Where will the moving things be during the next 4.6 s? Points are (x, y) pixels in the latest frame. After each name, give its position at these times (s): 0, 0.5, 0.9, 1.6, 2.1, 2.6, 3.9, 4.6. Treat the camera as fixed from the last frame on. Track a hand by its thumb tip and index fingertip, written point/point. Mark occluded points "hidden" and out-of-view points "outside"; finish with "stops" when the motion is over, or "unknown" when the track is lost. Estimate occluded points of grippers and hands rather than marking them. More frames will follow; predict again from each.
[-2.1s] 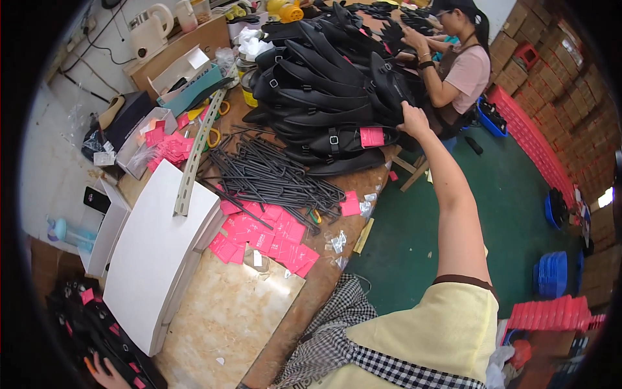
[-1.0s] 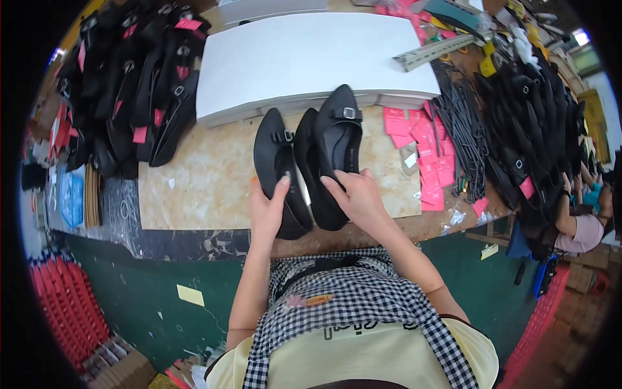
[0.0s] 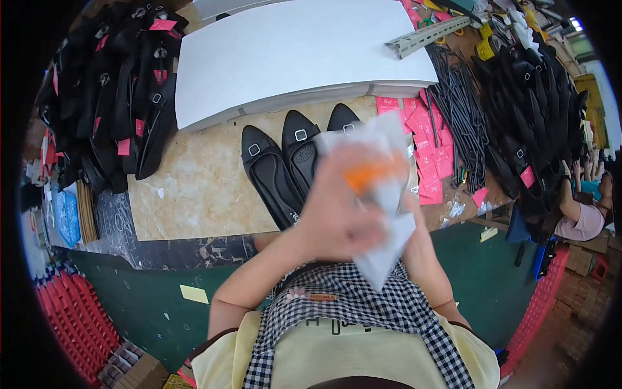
black buckled flat shoe: (269, 175) (269, 175) (269, 175) (269, 175) (269, 175) (269, 175) (269, 175) (257, 175)
black buckled flat shoe: (344, 122) (344, 122) (346, 159) (350, 155) stops
white tissue paper: (374, 190) (391, 138) (344, 150) (346, 137) stops
white tissue paper: hidden hidden (296, 64) (308, 64) (305, 200) (294, 151) (305, 142) (305, 142)
white tissue paper: hidden hidden hidden hidden (288, 57) (288, 57) (277, 183) (252, 172)
left hand: (380, 206)/(376, 196) (368, 198)/(365, 190) (377, 225)/(364, 221) (345, 117)/(338, 107) (295, 161)/(288, 132) (350, 225)/(338, 223) (267, 173)/(257, 148) (310, 223)/(303, 225)
right hand: (391, 177)/(369, 169) (375, 167)/(376, 138) (348, 161)/(342, 136) (396, 166)/(397, 137) (316, 204)/(311, 152) (305, 157)/(290, 140) (315, 208)/(307, 153) (261, 174)/(257, 159)

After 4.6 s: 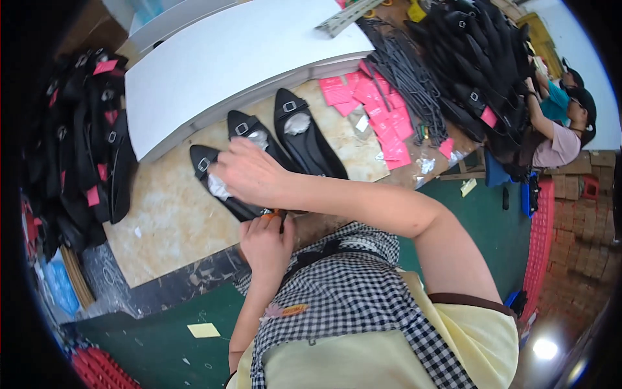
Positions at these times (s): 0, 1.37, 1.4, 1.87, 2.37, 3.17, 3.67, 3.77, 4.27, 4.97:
black buckled flat shoe: (224, 185) (236, 154) (233, 156) (230, 171) (195, 195) (187, 207) stops
black buckled flat shoe: (260, 146) (260, 146) (260, 146) (260, 146) (260, 146) (237, 156) (231, 165) (240, 170) (244, 175) (222, 195)
black buckled flat shoe: (307, 138) (307, 138) (307, 138) (307, 138) (307, 138) (307, 138) (307, 138) (307, 138) (307, 138) (286, 146)
white tissue paper: (296, 124) (296, 124) (296, 124) (296, 124) (296, 124) (296, 124) (296, 124) (296, 124) (296, 124) (273, 120)
white tissue paper: (257, 140) (257, 140) (257, 140) (257, 140) (257, 140) (226, 135) (220, 145) (226, 145) hidden hidden
white tissue paper: (219, 183) (224, 135) (221, 137) (213, 151) (201, 165) (185, 186) stops
black plastic stick: hidden (264, 156) (261, 156) (239, 156) (214, 183) (183, 219) (183, 219) (183, 219) hidden hidden
black plastic stick: hidden hidden hidden hidden hidden (282, 158) (252, 164) (255, 161) hidden hidden
left hand: (288, 219)/(281, 222) (220, 183)/(242, 164) (216, 186)/(240, 164) (219, 203)/(234, 176) (195, 205)/(172, 197) (225, 178)/(244, 161) (218, 192)/(238, 172) (225, 193)/(245, 173) (241, 186)/(215, 169) (259, 162)/(292, 155)
right hand: (228, 184)/(221, 170) (303, 197)/(283, 173) (298, 194)/(280, 172) (257, 176)/(255, 157) (408, 106)/(412, 99) (323, 197)/(310, 170) (283, 193)/(275, 176) (279, 184)/(271, 167) (391, 115)/(391, 106) (423, 118)/(418, 97)

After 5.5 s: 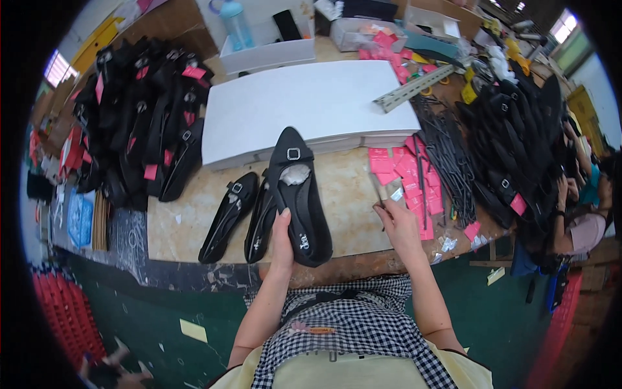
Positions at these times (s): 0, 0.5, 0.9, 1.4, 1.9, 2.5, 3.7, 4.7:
black buckled flat shoe: (228, 217) (228, 217) (228, 217) (224, 220) (55, 154) hidden hidden hidden
black buckled flat shoe: (259, 222) (259, 222) (259, 222) (263, 208) (63, 151) hidden hidden hidden
black buckled flat shoe: (299, 196) (292, 190) (307, 197) (282, 233) (59, 145) hidden hidden hidden
white tissue paper: (294, 174) (294, 172) (298, 192) (303, 214) hidden hidden hidden hidden
black plastic stick: (378, 193) (314, 195) (317, 192) hidden hidden hidden hidden hidden
black buckled flat shoe: hidden hidden hidden hidden hidden hidden (436, 216) (298, 215)
left hand: (277, 208)/(300, 202) (283, 210)/(291, 194) (314, 217)/(310, 204) (269, 232)/(262, 221) (58, 155)/(57, 159) (240, 167)/(248, 166) (434, 218)/(435, 210) (277, 217)/(295, 217)
right hand: (378, 210)/(381, 205) (330, 230)/(325, 212) (327, 218)/(325, 202) (351, 215)/(345, 205) (329, 231)/(322, 218) (366, 220)/(364, 206) (506, 252)/(511, 233) (475, 220)/(479, 219)

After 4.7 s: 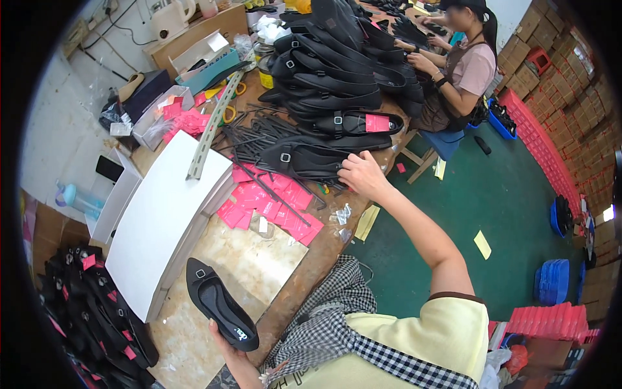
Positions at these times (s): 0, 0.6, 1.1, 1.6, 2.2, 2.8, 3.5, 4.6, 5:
black buckled flat shoe: (222, 303) (210, 325) (199, 306) (196, 323) stops
black buckled flat shoe: (306, 160) (198, 299) stops
black buckled flat shoe: hidden hidden hidden (270, 196) (222, 255) (222, 255) (244, 273) (201, 288) (178, 315)
white tissue paper: hidden hidden hidden (151, 237) (225, 289) (244, 253) (276, 220) (231, 267) (223, 270)
left hand: (209, 319)/(223, 305) (209, 334)/(204, 325) (254, 320)/(233, 309) (247, 286)/(234, 292) (275, 295)/(270, 291) (238, 279)/(233, 266) (300, 306)/(299, 304) (300, 297)/(287, 294) (155, 236)/(143, 228)
right hand: (344, 178)/(346, 173) (364, 116)/(358, 111) (391, 114)/(393, 111) (302, 249)/(291, 251) (259, 254)/(251, 233) (262, 253)/(249, 233) (291, 215)/(290, 199) (236, 258)/(223, 240) (262, 261)/(247, 242)

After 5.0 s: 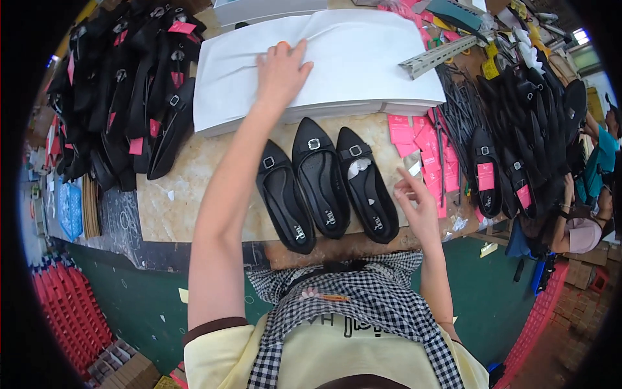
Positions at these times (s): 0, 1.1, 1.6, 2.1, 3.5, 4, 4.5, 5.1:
black buckled flat shoe: (321, 178) (318, 172) (325, 169) (314, 183) (333, 185) (337, 178) (336, 181) (329, 180)
white tissue paper: (306, 63) (309, 161) (317, 160) (308, 169) hidden hidden hidden (320, 167)
white cleaning cloth: hidden hidden hidden hidden (323, 154) (326, 156) (326, 160) (441, 88)
left hand: (309, 66)/(300, 47) (354, 236)/(346, 231) (351, 225)/(343, 220) (299, 158)/(297, 143) (312, 140)/(310, 136) (319, 139)/(316, 135) (318, 142)/(316, 140) (315, 152)/(310, 144)
right hand: (393, 194)/(398, 167) (319, 166)/(307, 151) (322, 158)/(328, 132) (505, 65)/(508, 56) (338, 162)/(318, 143) (339, 160)/(325, 144) (340, 163)/(327, 149) (449, 107)/(440, 79)

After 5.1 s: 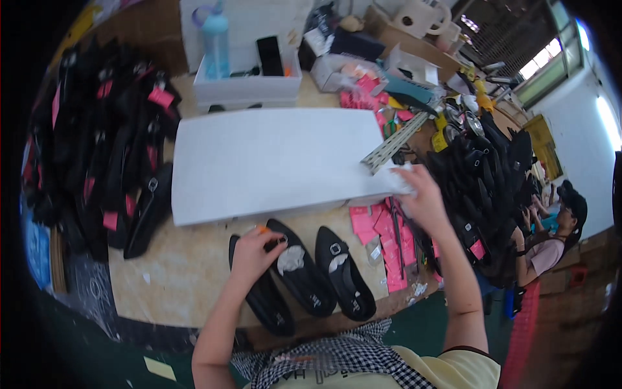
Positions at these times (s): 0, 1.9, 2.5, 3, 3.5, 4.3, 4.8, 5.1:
black buckled flat shoe: (264, 297) (264, 297) (264, 297) (264, 297) (259, 286) (263, 284) stops
gray and black marker pen: hidden (361, 114) (298, 224) (340, 292) (295, 262) (283, 264) (291, 259) (288, 259)
left hand: (284, 245)/(280, 237) (274, 228)/(272, 220) (296, 245)/(300, 246) (324, 310)/(319, 302) (241, 256)/(235, 249) (249, 254)/(243, 248) stops
right hand: (405, 196)/(398, 172) (394, 104)/(387, 105) (396, 132)/(391, 131) (321, 296)/(309, 300) (271, 264)/(277, 260) (263, 261)/(267, 256) stops

